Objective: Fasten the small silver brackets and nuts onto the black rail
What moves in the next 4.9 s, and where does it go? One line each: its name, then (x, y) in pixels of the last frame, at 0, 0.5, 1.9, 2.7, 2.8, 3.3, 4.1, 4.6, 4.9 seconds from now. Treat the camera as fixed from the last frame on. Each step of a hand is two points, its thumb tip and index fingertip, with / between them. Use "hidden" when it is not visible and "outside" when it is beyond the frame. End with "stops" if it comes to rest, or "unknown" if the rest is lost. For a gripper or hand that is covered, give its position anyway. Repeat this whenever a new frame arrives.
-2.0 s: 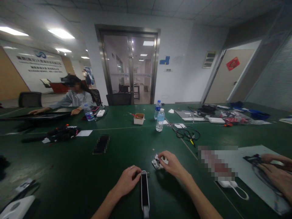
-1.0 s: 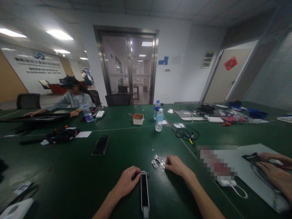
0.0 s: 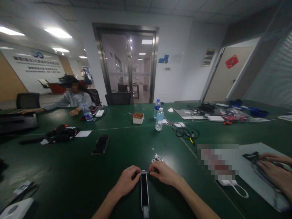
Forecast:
small silver nut: hidden hidden hidden hidden hidden hidden (161, 169) (155, 170) (150, 174)
right hand: (151, 173)/(150, 174) (148, 176)/(149, 174) (150, 174)/(149, 174) (151, 175)/(150, 173) (152, 175)/(150, 172) (165, 158)/(162, 158) (163, 169)/(161, 169) (158, 171)/(157, 172) (153, 174)/(152, 174)

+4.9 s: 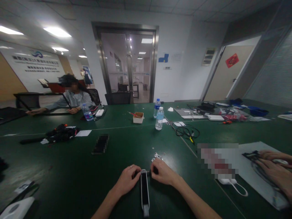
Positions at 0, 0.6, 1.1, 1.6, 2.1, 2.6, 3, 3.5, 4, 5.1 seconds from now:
right hand: (153, 173)/(152, 173) (153, 174)/(152, 174) (153, 174)/(151, 174) (149, 175)/(148, 174) (153, 175)/(153, 174) (153, 172)/(152, 173) (154, 172)/(151, 173) (153, 173)/(151, 173) (161, 158)/(159, 158) (168, 158)/(165, 156)

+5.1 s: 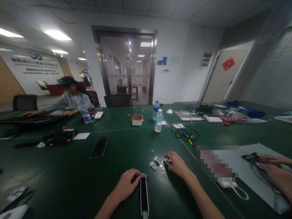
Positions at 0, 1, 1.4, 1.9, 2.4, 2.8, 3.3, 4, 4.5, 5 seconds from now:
small silver washer: hidden hidden hidden hidden (163, 169) (162, 169) (159, 163) (151, 167) stops
right hand: (168, 161)/(164, 159) (162, 161)/(158, 161) (162, 163)/(160, 163) (165, 163)/(163, 162) (165, 165)/(165, 165) (164, 167)/(164, 167) (162, 166)/(159, 165) (154, 169)/(152, 170) stops

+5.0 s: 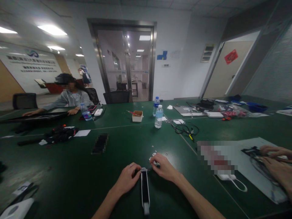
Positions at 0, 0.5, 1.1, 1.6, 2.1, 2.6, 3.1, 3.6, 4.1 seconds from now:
right hand: (153, 164)/(151, 165) (147, 169)/(146, 170) (147, 169)/(148, 168) (153, 171)/(152, 173) (152, 170)/(151, 172) (161, 154)/(155, 150) (164, 155)/(164, 155) (148, 167)/(146, 169) (141, 174)/(144, 170)

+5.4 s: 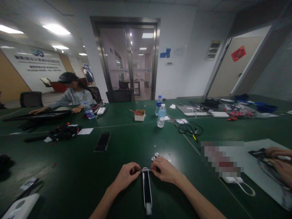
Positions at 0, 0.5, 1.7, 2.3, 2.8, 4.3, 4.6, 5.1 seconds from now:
right hand: (154, 170)/(153, 172) (155, 154)/(155, 148) (164, 158)/(161, 158) (165, 157)/(165, 158) (166, 149)/(166, 151) (148, 168)/(147, 170) (166, 155)/(164, 156) (167, 162)/(167, 161)

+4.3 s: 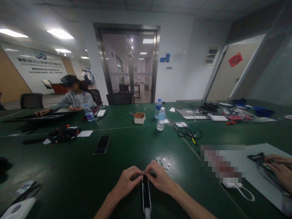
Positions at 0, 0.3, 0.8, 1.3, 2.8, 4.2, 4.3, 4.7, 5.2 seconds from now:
left hand: (142, 176)/(143, 176) (140, 173)/(142, 174) (138, 172)/(140, 173) (138, 172)/(140, 172) (138, 176)/(140, 173) (140, 174)/(141, 176) stops
right hand: (148, 171)/(147, 173) (165, 158)/(163, 159) (166, 166)/(166, 165) (169, 162)/(168, 163) (152, 172)/(153, 172) (153, 175)/(153, 178) stops

